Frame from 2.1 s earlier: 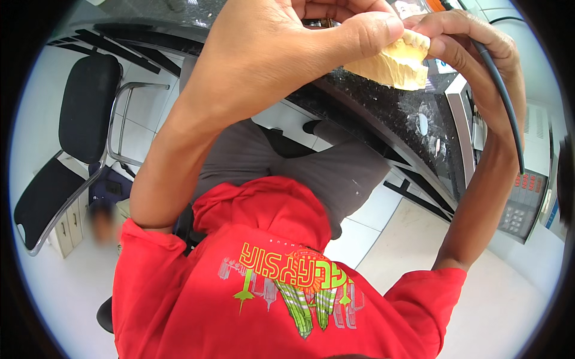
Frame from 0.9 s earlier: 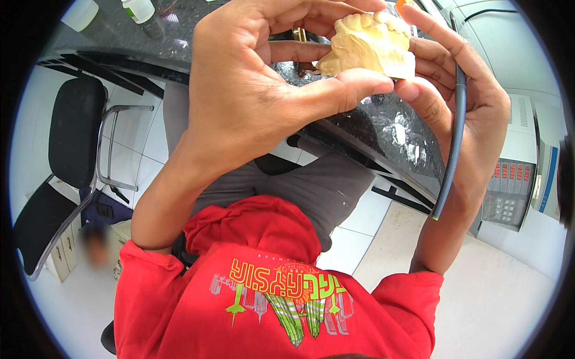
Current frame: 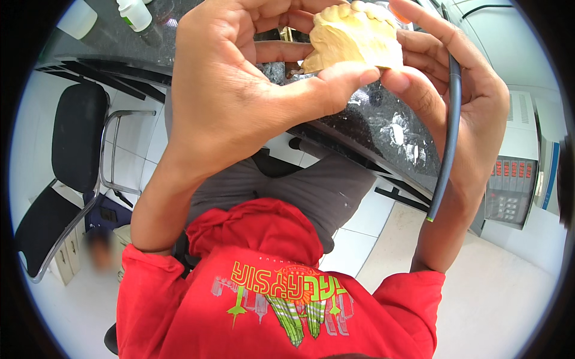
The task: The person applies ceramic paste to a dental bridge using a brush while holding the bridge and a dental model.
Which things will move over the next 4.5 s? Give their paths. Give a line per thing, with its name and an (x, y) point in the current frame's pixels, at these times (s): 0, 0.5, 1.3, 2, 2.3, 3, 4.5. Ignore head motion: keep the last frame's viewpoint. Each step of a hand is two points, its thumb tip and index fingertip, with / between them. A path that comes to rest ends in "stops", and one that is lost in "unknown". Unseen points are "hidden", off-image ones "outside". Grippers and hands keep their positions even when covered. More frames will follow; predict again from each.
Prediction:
dark blue ceramic brush: (455, 94) (455, 88) (397, 115) (402, 79) stops
ivory dental bridge: (356, 11) outside (311, 66) (315, 63) (315, 65) stops
yellow plaster dental model: (354, 41) (348, 24) (307, 88) (308, 87) (308, 91) stops
left hand: (379, 79)/outside (370, 59)/outside (294, 122)/(280, 6) (301, 49)/(295, 59) (303, 49)/(295, 62) (301, 52)/(296, 61) (292, 58)/(299, 55)
right hand: (363, 70)/outside (347, 48)/outside (331, 122)/(354, 48) (345, 70)/(340, 55) (344, 72)/(341, 56) (346, 72)/(341, 56) (347, 76)/(341, 62)

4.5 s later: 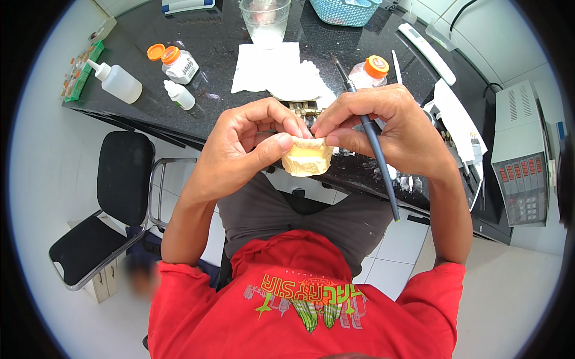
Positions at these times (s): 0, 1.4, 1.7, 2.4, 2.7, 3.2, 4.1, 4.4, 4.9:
left hand: (292, 140)/(298, 134) (288, 135)/(288, 131) stops

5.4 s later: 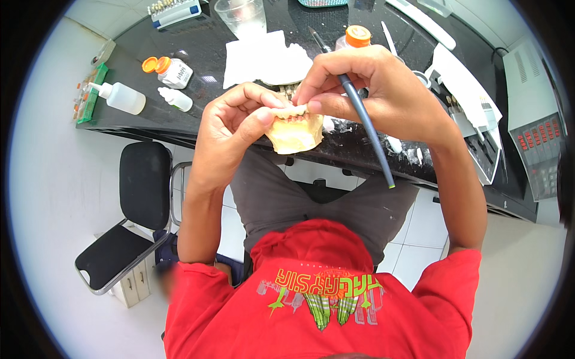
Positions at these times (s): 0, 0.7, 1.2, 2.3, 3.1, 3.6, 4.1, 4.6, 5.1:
dark blue ceramic brush: (358, 102) (399, 109) (450, 132) (488, 191) (466, 187) (464, 180) (465, 178) (459, 181) (429, 193)
ivory dental bridge: (289, 111) (304, 117) (356, 141) (374, 170) (391, 169) (391, 172) (391, 172) (395, 167) (397, 159)
left hand: (269, 111)/(278, 106) (281, 129)/(268, 110) (321, 147)/(302, 133) (345, 177)/(342, 160) (372, 173)/(376, 156) (373, 177)/(377, 157) (373, 177)/(378, 156) (376, 175)/(379, 158) (382, 173)/(380, 159)
right hand: (315, 107)/(311, 100) (331, 115)/(327, 108) (379, 144)/(366, 139) (544, 177)/(458, 164) (441, 180)/(449, 172) (438, 178)/(443, 166) (440, 170)/(447, 167) (441, 189)/(449, 170) (409, 199)/(422, 179)

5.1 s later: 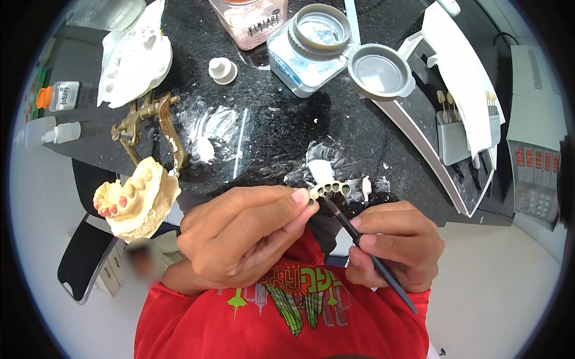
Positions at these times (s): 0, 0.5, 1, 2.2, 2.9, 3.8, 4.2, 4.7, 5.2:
dark blue ceramic brush: (368, 251) (365, 250) (368, 252) (368, 251) (421, 237) (423, 237) (421, 236) (368, 251) (366, 250)
right hand: (339, 247)/(359, 236) (334, 247)/(355, 236) (336, 250)/(357, 241) (336, 248)/(358, 239) (391, 232)/(413, 218) (391, 216)/(413, 213) (389, 220)/(410, 211) (339, 244)/(358, 231) (336, 243)/(354, 229)

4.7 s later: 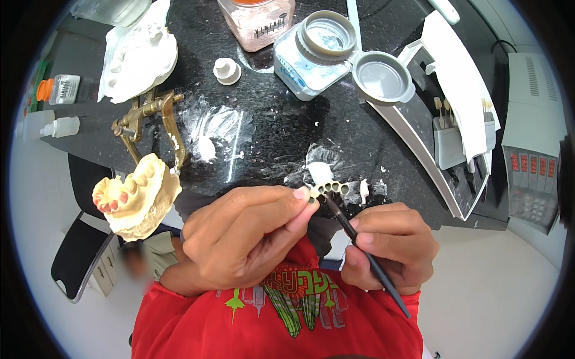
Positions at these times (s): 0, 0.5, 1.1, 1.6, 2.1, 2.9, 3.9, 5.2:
dark blue ceramic brush: (367, 252) (365, 252) (366, 252) hidden hidden (145, 7) (423, 244) (378, 250)
ivory dental bridge: (328, 188) (330, 188) (331, 189) hidden hidden hidden (310, 181) (321, 178)
left hand: (303, 202)/(295, 194) (307, 204)/(296, 201) (307, 206)/(297, 200) (320, 203)/(310, 204) (325, 219)/(328, 203) (319, 227)/(334, 203) (288, 193)/(287, 187) (301, 198)/(297, 195)

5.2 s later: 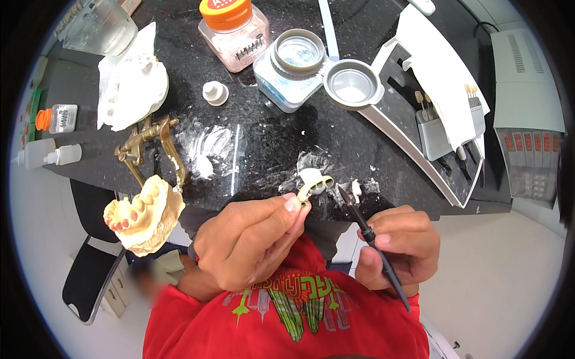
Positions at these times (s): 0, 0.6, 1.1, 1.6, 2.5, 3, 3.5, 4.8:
dark blue ceramic brush: (376, 246) (363, 244) (362, 245) (363, 245) (411, 237) (409, 244) (409, 243) (357, 247)
right hand: (350, 247)/(377, 235) (340, 244)/(366, 236) (339, 243)/(363, 236) (341, 243)/(364, 234) (394, 235)/(406, 221) (382, 230)/(398, 224) (383, 230)/(397, 224) (333, 245)/(361, 237)

